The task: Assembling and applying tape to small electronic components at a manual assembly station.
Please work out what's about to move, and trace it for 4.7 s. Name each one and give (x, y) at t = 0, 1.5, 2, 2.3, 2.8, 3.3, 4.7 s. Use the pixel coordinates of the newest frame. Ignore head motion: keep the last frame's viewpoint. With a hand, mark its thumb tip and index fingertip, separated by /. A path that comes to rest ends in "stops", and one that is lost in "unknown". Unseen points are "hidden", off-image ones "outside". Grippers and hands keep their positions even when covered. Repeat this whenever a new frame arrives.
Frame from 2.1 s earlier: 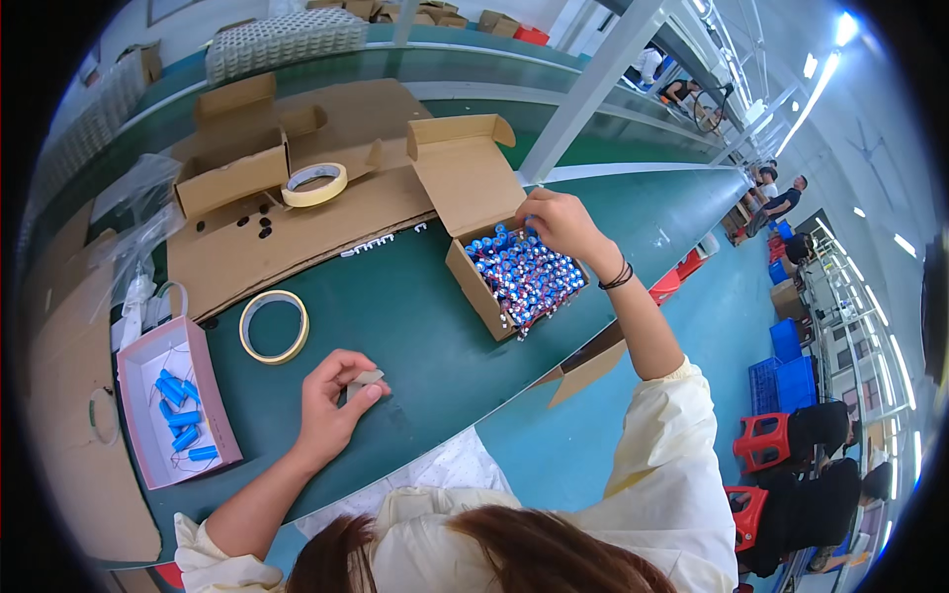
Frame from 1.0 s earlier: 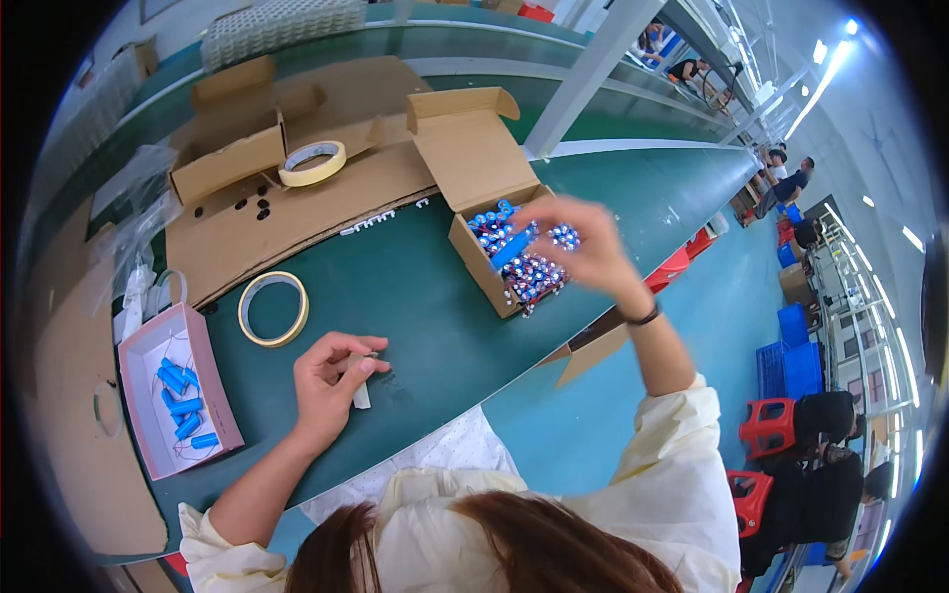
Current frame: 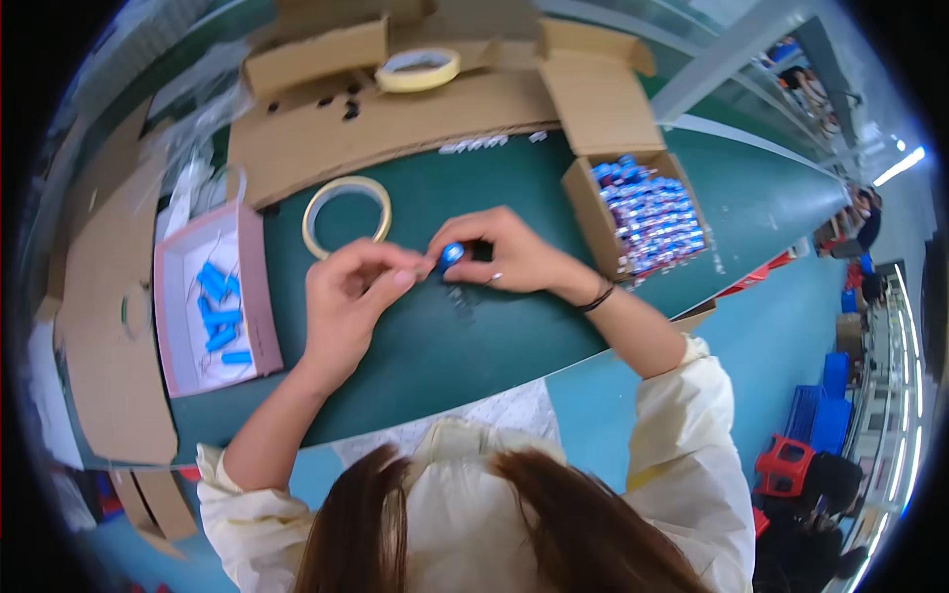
strip of masking tape: (389, 277) (393, 305) (389, 308) (386, 312) (383, 313) stops
blue battery with wires: (451, 255) (429, 295) (426, 301) stops
left hand: (408, 271)/(411, 264) (413, 289)/(413, 242) (408, 296)/(411, 250) (412, 302)/(410, 256) (412, 304)/(409, 265) (409, 305)/(408, 270) (415, 304)/(406, 280)
right hand: (451, 277)/(435, 261) (438, 308)/(425, 283) (440, 313)/(427, 293) (440, 306)/(428, 292) (441, 306)/(429, 294) (441, 310)/(429, 298) (437, 317)/(423, 298)

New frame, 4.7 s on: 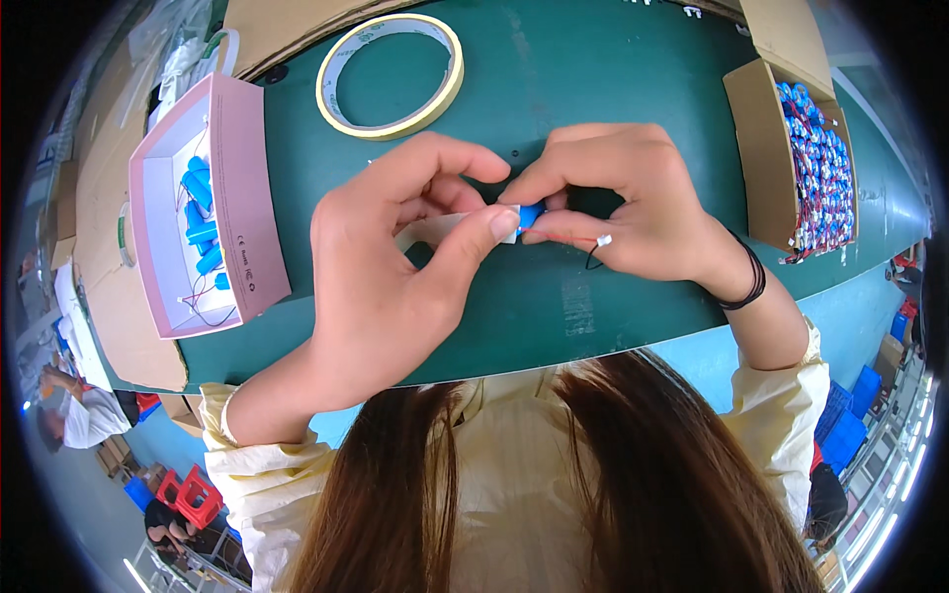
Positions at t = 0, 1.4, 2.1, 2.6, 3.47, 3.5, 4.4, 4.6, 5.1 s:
strip of masking tape: (442, 228) (476, 189) (464, 210) (419, 240) (431, 183) (429, 184) (436, 172) (424, 186) (402, 175)
blue battery with wires: (525, 218) (518, 189) (524, 191) (522, 193) (516, 191) (516, 190) (516, 184) (480, 183) (460, 172)
left hand: (505, 214)/(493, 172) (502, 173)/(512, 160) (497, 195)/(494, 190) (473, 205)/(459, 193) (514, 211)/(452, 129) (516, 209)/(452, 128) (511, 194)/(456, 116) (484, 192)/(442, 130) (474, 185)/(422, 118)
right hand: (534, 234)/(517, 203) (604, 110)/(521, 132) (524, 181)/(513, 181) (522, 182)/(515, 186) (525, 184)/(509, 181) (524, 185)/(509, 180) (521, 180)/(508, 180) (490, 206)/(493, 181) (476, 204)/(476, 185)

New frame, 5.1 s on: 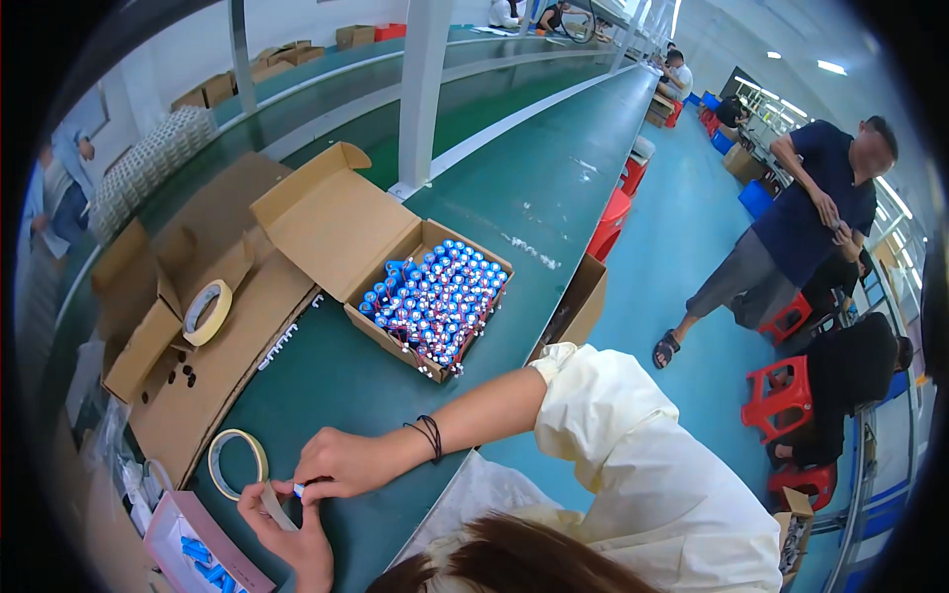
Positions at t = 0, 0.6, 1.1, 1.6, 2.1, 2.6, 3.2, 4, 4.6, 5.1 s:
strip of masking tape: (274, 507) (281, 502) (281, 502) (291, 477) hidden hidden (307, 484) (304, 479) (305, 486) (306, 488)
blue battery with wires: (300, 489) (300, 482) (312, 488) (323, 465) (215, 547) (206, 583) stops
left hand: (308, 491)/(261, 479) (316, 488)/(262, 471) (324, 486)/(269, 472) (335, 471)/(281, 462) (310, 451)/(284, 439) (317, 469)/(293, 451) (319, 475)/(315, 468) (310, 476)/(305, 465) (314, 479)/(308, 463) (318, 480)/(312, 463)
right hand: (309, 500)/(307, 491) (309, 497)/(295, 481) (319, 499)/(309, 485) (328, 475)/(318, 464) (215, 544)/(186, 521) (187, 563)/(157, 532) (392, 211)/(377, 200) (417, 237)/(411, 238) (408, 246)/(418, 245) (415, 244)/(414, 248)

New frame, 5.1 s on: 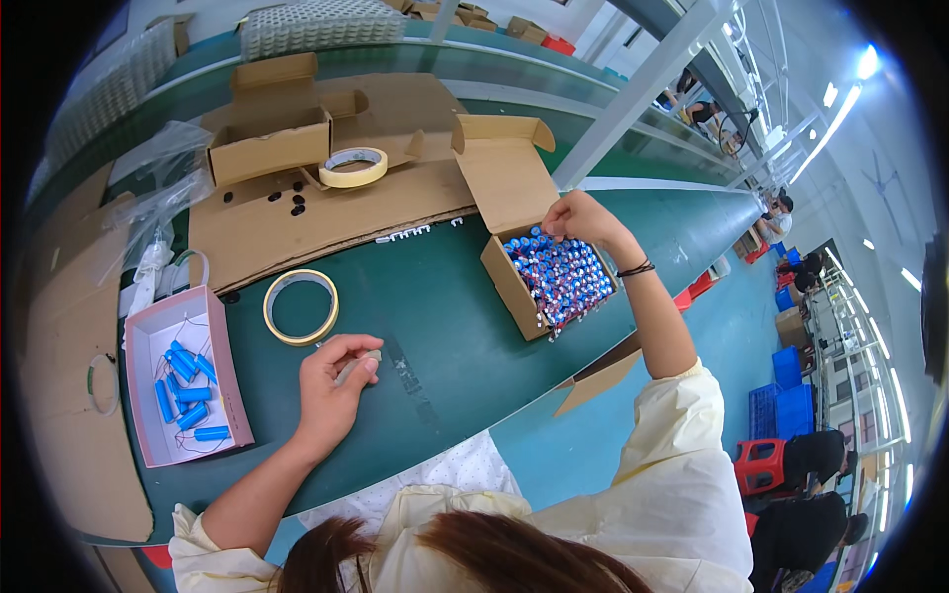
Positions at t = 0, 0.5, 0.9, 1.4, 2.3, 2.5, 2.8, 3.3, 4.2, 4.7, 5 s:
blue battery with wires: hidden (550, 226) (531, 232) (386, 354) (385, 348) (385, 349) (388, 351) (390, 351) (397, 369) stops
right hand: (548, 229)/(544, 232) (564, 211)/(558, 209) (557, 208)/(548, 202) (409, 341)/(398, 335) (403, 342)/(390, 339) (405, 349)/(390, 335) (400, 363)/(386, 340) (398, 360)/(385, 336) (397, 375)/(388, 356) stops

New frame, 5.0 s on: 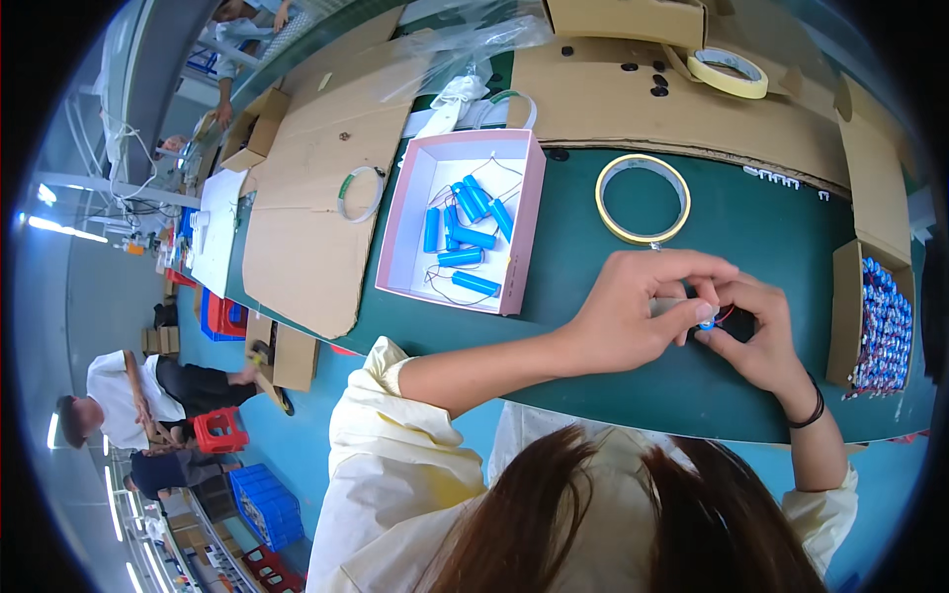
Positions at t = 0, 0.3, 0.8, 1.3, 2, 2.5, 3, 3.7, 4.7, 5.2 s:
strip of masking tape: (670, 307) (680, 307) (679, 308) (674, 306) (659, 304) (658, 307) hidden hidden (651, 307) (655, 309)
blue battery with wires: (706, 323) (706, 323) (705, 322) (692, 316) (690, 313) (687, 314) (689, 317) (691, 319) stops
left hand: (701, 310)/(728, 271) (703, 303)/(716, 235) (700, 303)/(713, 237) (692, 292)/(697, 223) (685, 298)/(696, 228) (687, 299)/(696, 237) unknown

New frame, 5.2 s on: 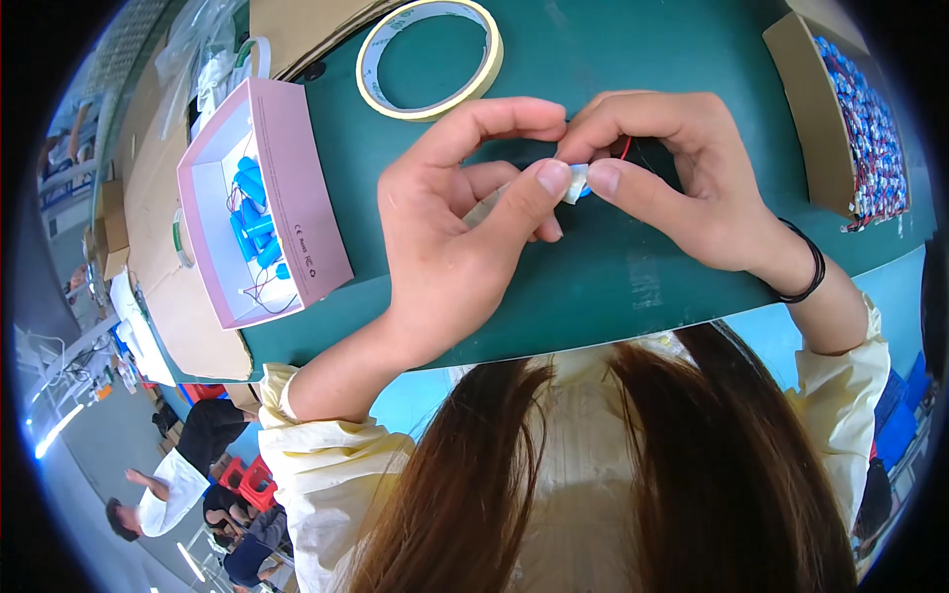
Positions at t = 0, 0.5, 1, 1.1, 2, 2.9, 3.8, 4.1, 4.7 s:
strip of masking tape: (501, 199) (510, 196) (517, 192) (517, 193) (501, 216) (519, 242) (475, 194) (486, 190) (492, 189)
left hand: (561, 169)/(550, 115) (549, 178)/(551, 141) (551, 179)/(551, 173) (552, 179)/(550, 177) (556, 195)/(552, 190) (553, 218)/(547, 200) (558, 214)/(498, 149) (575, 212)/(508, 139) (576, 200)/(520, 147)

